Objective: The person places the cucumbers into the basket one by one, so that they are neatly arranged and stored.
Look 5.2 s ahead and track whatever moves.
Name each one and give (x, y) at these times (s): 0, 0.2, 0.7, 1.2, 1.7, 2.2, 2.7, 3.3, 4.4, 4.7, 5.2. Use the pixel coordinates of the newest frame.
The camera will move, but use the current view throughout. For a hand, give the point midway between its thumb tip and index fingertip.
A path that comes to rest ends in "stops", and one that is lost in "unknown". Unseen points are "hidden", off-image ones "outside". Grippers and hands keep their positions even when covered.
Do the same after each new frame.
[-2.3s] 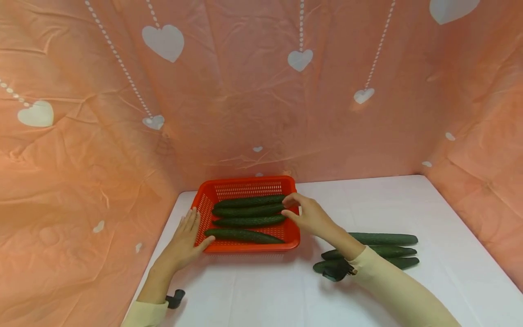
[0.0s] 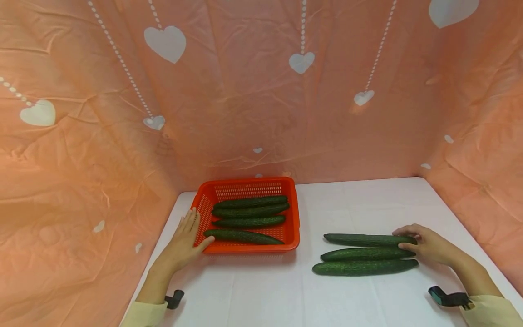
green cucumber: (370, 240) (370, 240) (370, 241) (369, 235) (365, 218) (348, 208) (319, 203) (281, 208) (246, 215) (243, 218) (241, 220)
right hand: (392, 243) (393, 243) (391, 243) (389, 235) (389, 220) (371, 210) (341, 205) (300, 207) (260, 211) (256, 212) (254, 215)

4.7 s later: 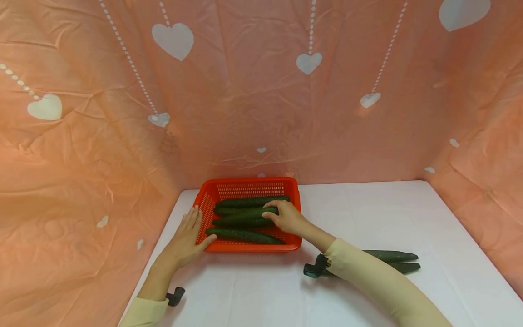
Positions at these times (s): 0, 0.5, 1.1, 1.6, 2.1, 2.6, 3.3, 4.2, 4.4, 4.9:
green cucumber: (374, 254) (374, 254) (374, 254) (374, 254) (374, 254) (374, 254) (371, 258) (369, 253) (367, 253) (367, 233)
right hand: (258, 212) (257, 215) (284, 207) (318, 220) (355, 235) (384, 254) (390, 256) (386, 251) (383, 253) (385, 235)

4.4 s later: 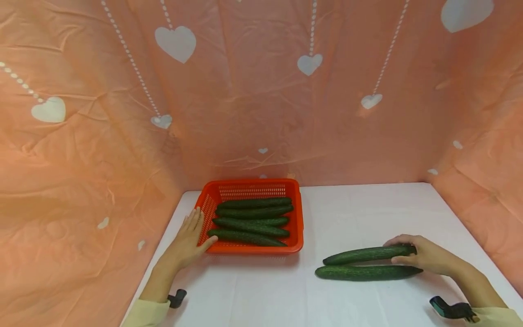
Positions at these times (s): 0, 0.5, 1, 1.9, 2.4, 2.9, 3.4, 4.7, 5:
green cucumber: (369, 253) (369, 233) (359, 218) (307, 197) (283, 192) (263, 190) (255, 187) (258, 197) (258, 197)
right hand: (385, 254) (387, 237) (377, 222) (325, 199) (299, 194) (278, 190) (268, 185) (272, 187) (280, 184)

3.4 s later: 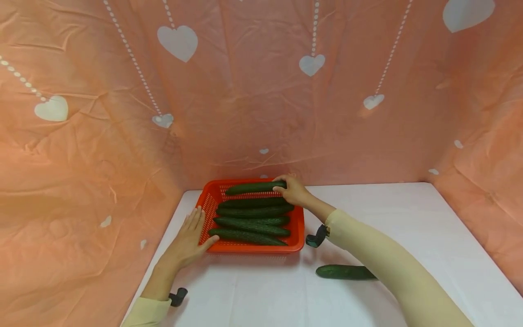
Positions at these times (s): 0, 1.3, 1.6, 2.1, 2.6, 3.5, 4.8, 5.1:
green cucumber: (256, 187) (259, 197) stops
right hand: (269, 185) (273, 187) (282, 184) (309, 194) (335, 214) (377, 243) (391, 273) (389, 269)

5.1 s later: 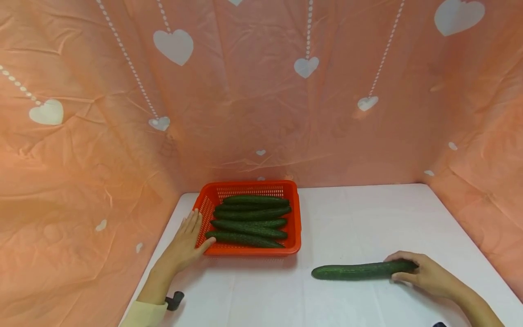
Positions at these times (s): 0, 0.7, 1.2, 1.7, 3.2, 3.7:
green cucumber: (364, 271) (361, 255) (354, 234) (333, 226) (254, 211) (248, 210)
right hand: (386, 271) (383, 257) (379, 241) (359, 233) (270, 208) (261, 206)

